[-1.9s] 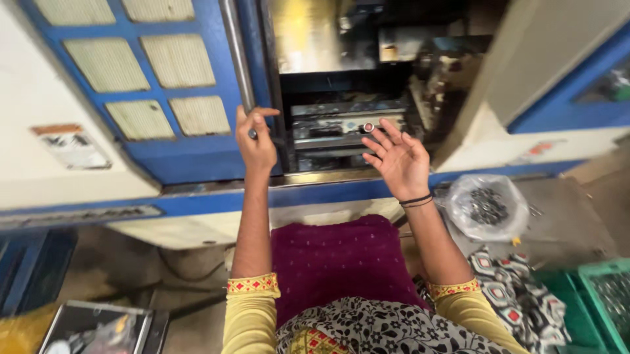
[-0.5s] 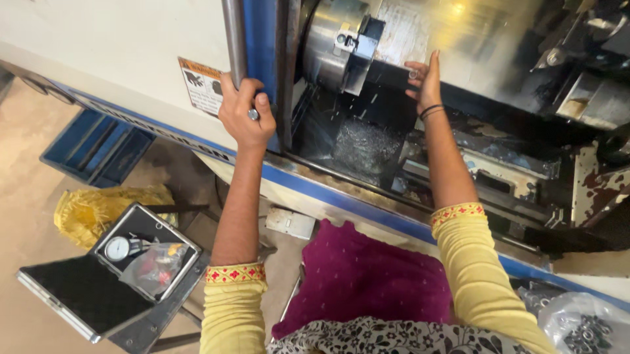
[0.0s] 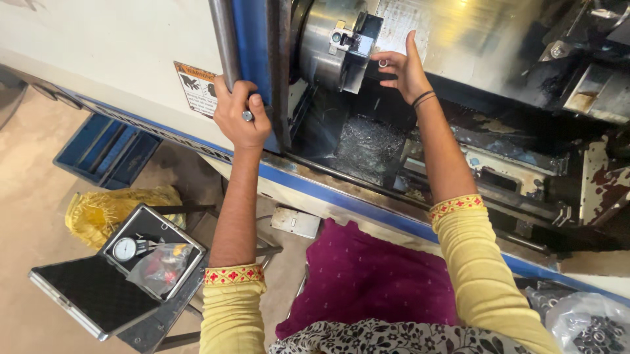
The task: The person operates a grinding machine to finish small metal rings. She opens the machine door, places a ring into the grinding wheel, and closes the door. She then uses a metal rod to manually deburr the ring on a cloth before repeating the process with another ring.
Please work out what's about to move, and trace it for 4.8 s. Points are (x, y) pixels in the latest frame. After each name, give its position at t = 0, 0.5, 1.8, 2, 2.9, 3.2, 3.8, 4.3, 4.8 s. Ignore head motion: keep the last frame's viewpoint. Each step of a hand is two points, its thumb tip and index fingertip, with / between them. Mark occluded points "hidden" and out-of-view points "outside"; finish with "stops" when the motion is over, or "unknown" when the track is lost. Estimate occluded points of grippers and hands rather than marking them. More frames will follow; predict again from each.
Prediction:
small metal ring: (383, 63) (389, 55) (372, 57) stops
right hand: (417, 35)/(374, 60) (431, 36)/(387, 45) (403, 59)/(393, 45) (399, 64)/(391, 47) (398, 65)/(392, 47) (402, 61)/(396, 46) (395, 63)/(398, 46) stops

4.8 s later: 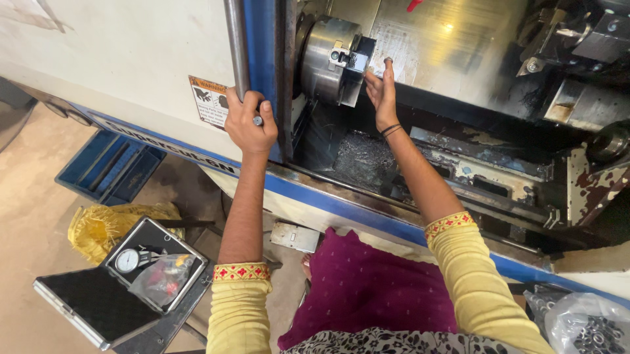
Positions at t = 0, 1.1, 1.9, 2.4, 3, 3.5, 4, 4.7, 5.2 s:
blue sliding machine door: (258, 71) (266, 80) (291, 71) (372, 44) (462, 68) (369, 108) stops
short metal rod: (258, 121) (265, 129) (362, 183) (504, 236) (608, 269) outside outside (598, 321) (627, 342)
small metal ring: (388, 60) (387, 59) (517, 154) outside outside outside outside outside outside
left hand: (267, 96)/(264, 99) (271, 103)/(270, 105) (379, 166)/(384, 152) (541, 235)/(542, 223) outside outside outside outside outside
right hand: (390, 72)/(390, 60) (384, 71)/(388, 59) (489, 143)/(488, 143) outside outside outside outside outside outside

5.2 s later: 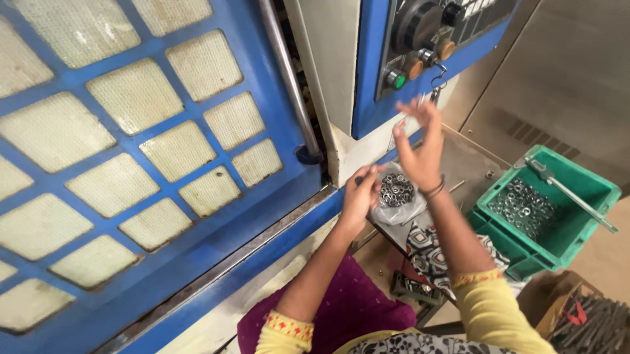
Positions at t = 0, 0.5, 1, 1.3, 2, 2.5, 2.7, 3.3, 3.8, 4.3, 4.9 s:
short metal rod: (361, 183) (321, 266) (355, 273) (389, 270) (361, 277) (310, 319) (309, 331) hidden hidden hidden hidden
small metal ring: (401, 125) (334, 215) (391, 222) hidden hidden hidden hidden hidden hidden hidden hidden
black, white and red patterned cloth: (448, 256) (448, 256) (448, 256) (445, 230) (452, 212) (287, 267) (276, 299) (300, 308) (297, 310) (290, 309) (309, 281)
left hand: (373, 171)/(384, 173) (308, 240)/(311, 242) (338, 248)/(349, 252) (376, 243)/(388, 249) (349, 244)/(355, 252) (289, 288)/(285, 283) (277, 304)/(285, 293) (282, 301)/(297, 293) (283, 297)/(295, 293) (282, 299)/(295, 297) (306, 274)/(310, 275)
right hand: (398, 129)/(421, 102) (347, 212)/(333, 216) (391, 223)/(392, 221) (425, 246)/(445, 232) (457, 210)/(460, 226) (292, 273)/(288, 271) (282, 307)/(284, 292) (291, 296)/(287, 307) (291, 292)/(290, 303) (285, 299)/(291, 305) (320, 286)/(314, 290)

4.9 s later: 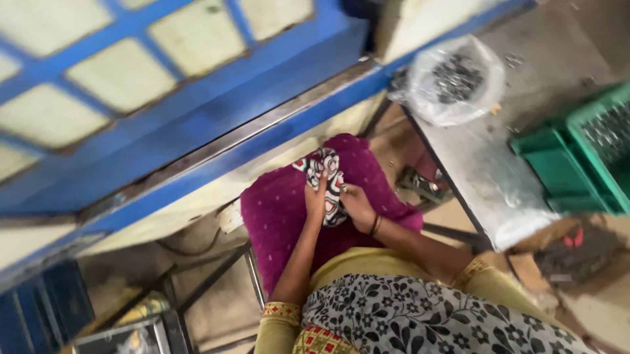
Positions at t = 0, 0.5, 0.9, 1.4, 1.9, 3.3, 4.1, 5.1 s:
short metal rod: hidden hidden hidden hidden (439, 171) (392, 172) (296, 208) (305, 194)
small metal ring: hidden hidden hidden hidden hidden (565, 165) (310, 179) (313, 185)
black, white and red patterned cloth: (327, 182) (437, 175) (429, 166) (490, 151) (502, 176) (501, 171) stops
left hand: (325, 173)/(329, 174) (445, 164)/(445, 166) (438, 158)/(435, 157) (448, 150)/(453, 153) (441, 146)/(469, 168) (383, 143)/(384, 142) (279, 198)/(291, 188) (308, 192)/(304, 188)
right hand: (337, 189)/(330, 192) (437, 189)/(432, 185) (433, 181)/(431, 178) (491, 183)/(502, 178) (481, 190)/(494, 184) (556, 163)/(565, 170) (313, 175)/(309, 179) (319, 185)/(311, 180)

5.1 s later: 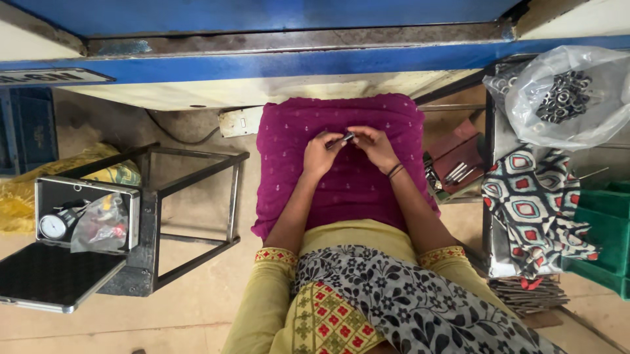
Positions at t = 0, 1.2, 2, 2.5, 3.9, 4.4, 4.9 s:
short metal rod: (340, 142) (340, 139) (340, 140) (347, 133) (354, 151) stops
small metal ring: (349, 136) (350, 134) (351, 136) (347, 133) (344, 151) stops
left hand: (344, 142)/(342, 135) (342, 145)/(341, 135) (343, 145)/(342, 135) (346, 139)/(345, 130) (344, 157)/(345, 144) stops
right hand: (355, 139)/(350, 129) (353, 139)/(349, 128) (353, 140)/(349, 129) (356, 143)/(352, 125) (363, 154)/(363, 153) stops

